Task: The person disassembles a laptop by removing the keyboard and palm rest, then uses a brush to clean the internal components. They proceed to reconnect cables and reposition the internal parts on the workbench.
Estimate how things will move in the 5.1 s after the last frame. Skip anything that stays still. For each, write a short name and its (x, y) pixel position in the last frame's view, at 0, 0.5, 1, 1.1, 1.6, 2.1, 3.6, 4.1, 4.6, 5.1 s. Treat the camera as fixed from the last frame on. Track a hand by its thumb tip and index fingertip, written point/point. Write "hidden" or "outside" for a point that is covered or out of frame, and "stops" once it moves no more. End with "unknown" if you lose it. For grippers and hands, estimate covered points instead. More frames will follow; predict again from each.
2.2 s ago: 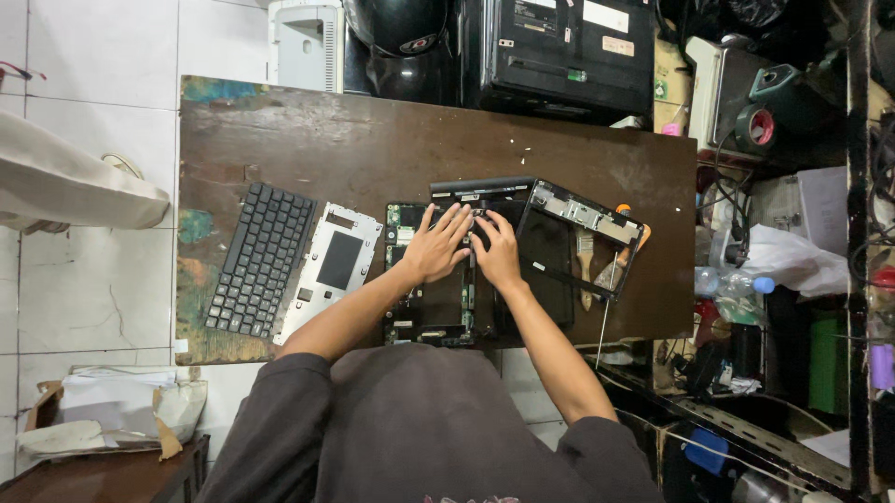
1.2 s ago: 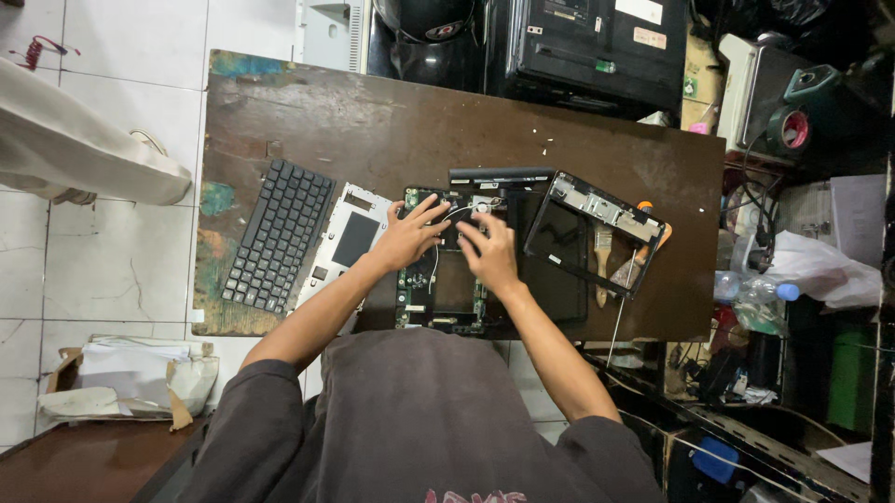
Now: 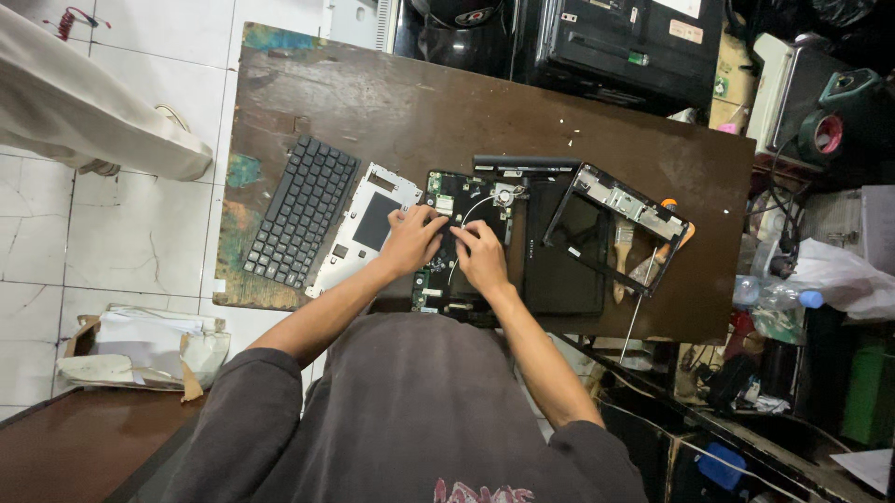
thin white antenna cable: (463, 224) (468, 220) (464, 227) (463, 228) (462, 224) (451, 227) (469, 235) (467, 229) (478, 226) (508, 233)
left hand: (442, 245)/(448, 229) (437, 251)/(449, 234) (441, 228)/(439, 223) (440, 223)/(439, 219) (456, 232)/(463, 227) (458, 228)/(465, 230) (459, 240)/(459, 235) stops
right hand: (458, 248)/(451, 237) (464, 245)/(463, 240) (459, 254)/(465, 246) (461, 258)/(465, 250) (447, 259)/(449, 248) (445, 266)/(441, 255) (461, 265)/(465, 256) (447, 251)/(461, 256) (456, 250)/(466, 254) (508, 266)/(509, 255)

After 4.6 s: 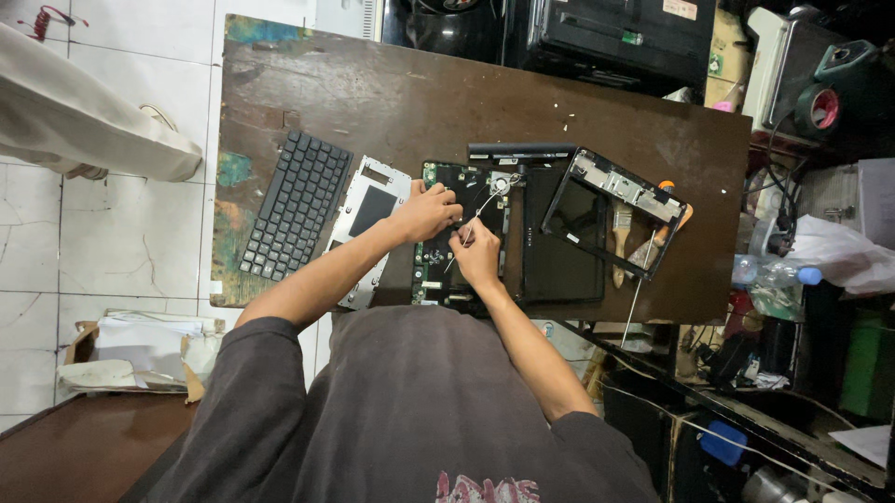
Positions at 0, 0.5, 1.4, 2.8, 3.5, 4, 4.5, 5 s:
thin white antenna cable: (475, 215) (506, 221) (460, 216) (452, 216) (455, 217) (453, 223) (455, 215) (457, 213)
left hand: (454, 230)/(458, 224) (453, 233)/(460, 225) (453, 232)/(472, 209) (453, 224)/(469, 213) (457, 238)/(467, 214) (455, 239)/(471, 209) (454, 238)/(474, 207) (451, 240)/(481, 173)
right hand: (454, 241)/(465, 244) (508, 254)/(508, 243) (458, 249)/(456, 235) (444, 268)/(444, 248) (448, 262)/(448, 255) (451, 259)/(448, 244) stops

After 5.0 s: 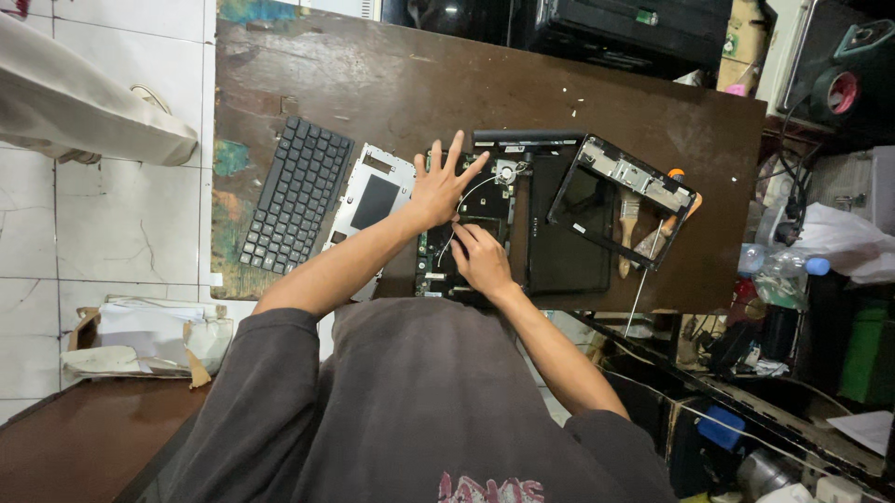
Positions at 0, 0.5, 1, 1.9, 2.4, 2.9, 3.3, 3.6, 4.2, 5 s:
black laptop keyboard: (296, 197) (296, 197) (296, 197) (296, 197) (296, 197) (300, 188) (301, 187) (267, 174) (258, 190) (290, 193)
left hand: (454, 230)/(486, 162) (452, 228)/(477, 153) (454, 227)/(476, 157) (458, 227)/(470, 167) (414, 205)/(423, 191) (319, 245)/(313, 228) (323, 231)/(284, 178) (293, 214)/(215, 172) (271, 226)/(219, 196) (321, 235)/(262, 197)
right hand: (453, 249)/(452, 233) (446, 251)/(454, 231) (539, 255)/(545, 243) (492, 298)/(513, 262) (498, 294)/(519, 266) (456, 281)/(464, 259) (446, 284)/(451, 265) (421, 263)/(421, 245) (302, 169)/(292, 160) (377, 202)/(380, 188)

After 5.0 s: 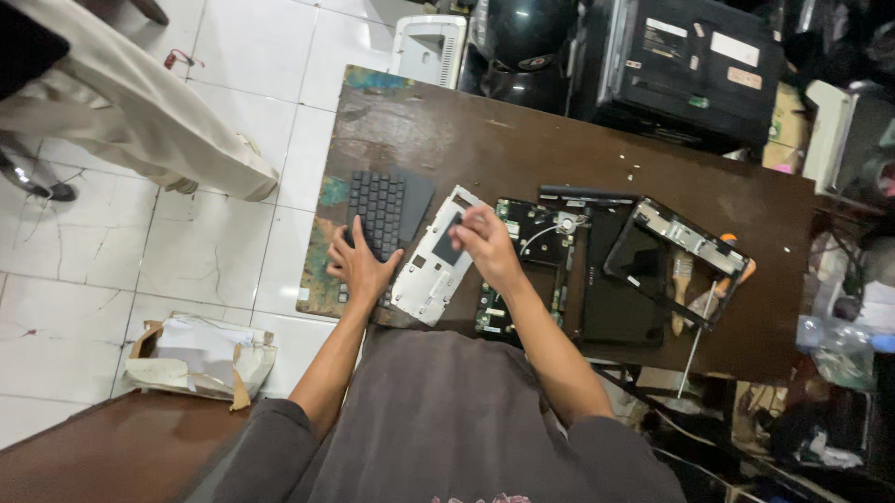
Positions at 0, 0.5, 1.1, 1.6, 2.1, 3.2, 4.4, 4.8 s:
small black ribbon cable: hidden (565, 298) (555, 300) (538, 318) (548, 334) stops
left hand: (401, 265)/(358, 226) (536, 293)/(555, 277) (556, 307)/(564, 307) (523, 323)/(533, 315) (529, 341)/(534, 331) (535, 341)/(548, 338) (536, 342)/(548, 337) (534, 336)/(543, 331)
right hand: (461, 237)/(465, 225) (569, 311)/(557, 277) (562, 308)/(548, 296) (552, 325)/(552, 315) (558, 344)/(564, 339) (549, 345)/(554, 341) (552, 352)/(549, 345) (553, 357)/(550, 348)

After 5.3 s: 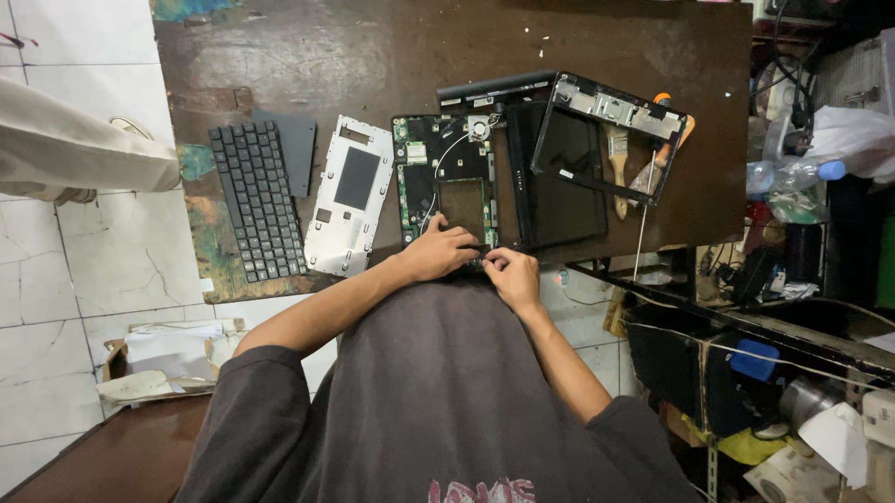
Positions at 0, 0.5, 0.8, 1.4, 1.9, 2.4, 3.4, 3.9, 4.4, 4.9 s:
left hand: (473, 265)/(474, 264) (474, 264)/(472, 263) (476, 264)/(479, 259) (474, 260)/(485, 249) (472, 260)/(483, 246) (474, 258)/(482, 251) (472, 259)/(476, 256) stops
right hand: (486, 272)/(488, 267) (501, 261)/(504, 258) (495, 256)/(503, 250) (489, 254)/(499, 255) (493, 254)/(504, 256) (491, 262)/(496, 260) (493, 255)/(497, 257) (488, 261)/(487, 255) (501, 252)/(503, 247) (498, 250)/(499, 243)

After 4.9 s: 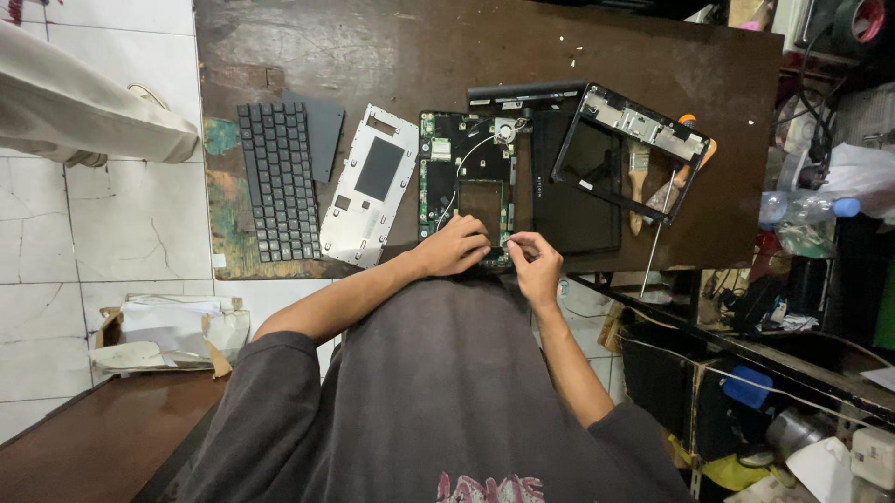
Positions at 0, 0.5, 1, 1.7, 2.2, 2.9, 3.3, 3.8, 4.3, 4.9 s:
left hand: (492, 259)/(486, 257) (491, 271)/(494, 263) (492, 278)/(495, 262) (493, 277)/(497, 261) (493, 278)/(498, 260) (492, 266)/(506, 249) (489, 267)/(504, 248) (492, 269)/(503, 249) (426, 222)/(431, 200) (436, 246)/(432, 241)
right hand: (511, 253)/(512, 247) (508, 261)/(503, 256) (504, 256)/(502, 252) (502, 257)/(505, 247) (503, 258)/(501, 253) (494, 283)/(501, 261) (499, 284)/(502, 263) (496, 282)/(503, 263) (511, 271)/(517, 256) (450, 243)/(444, 237)

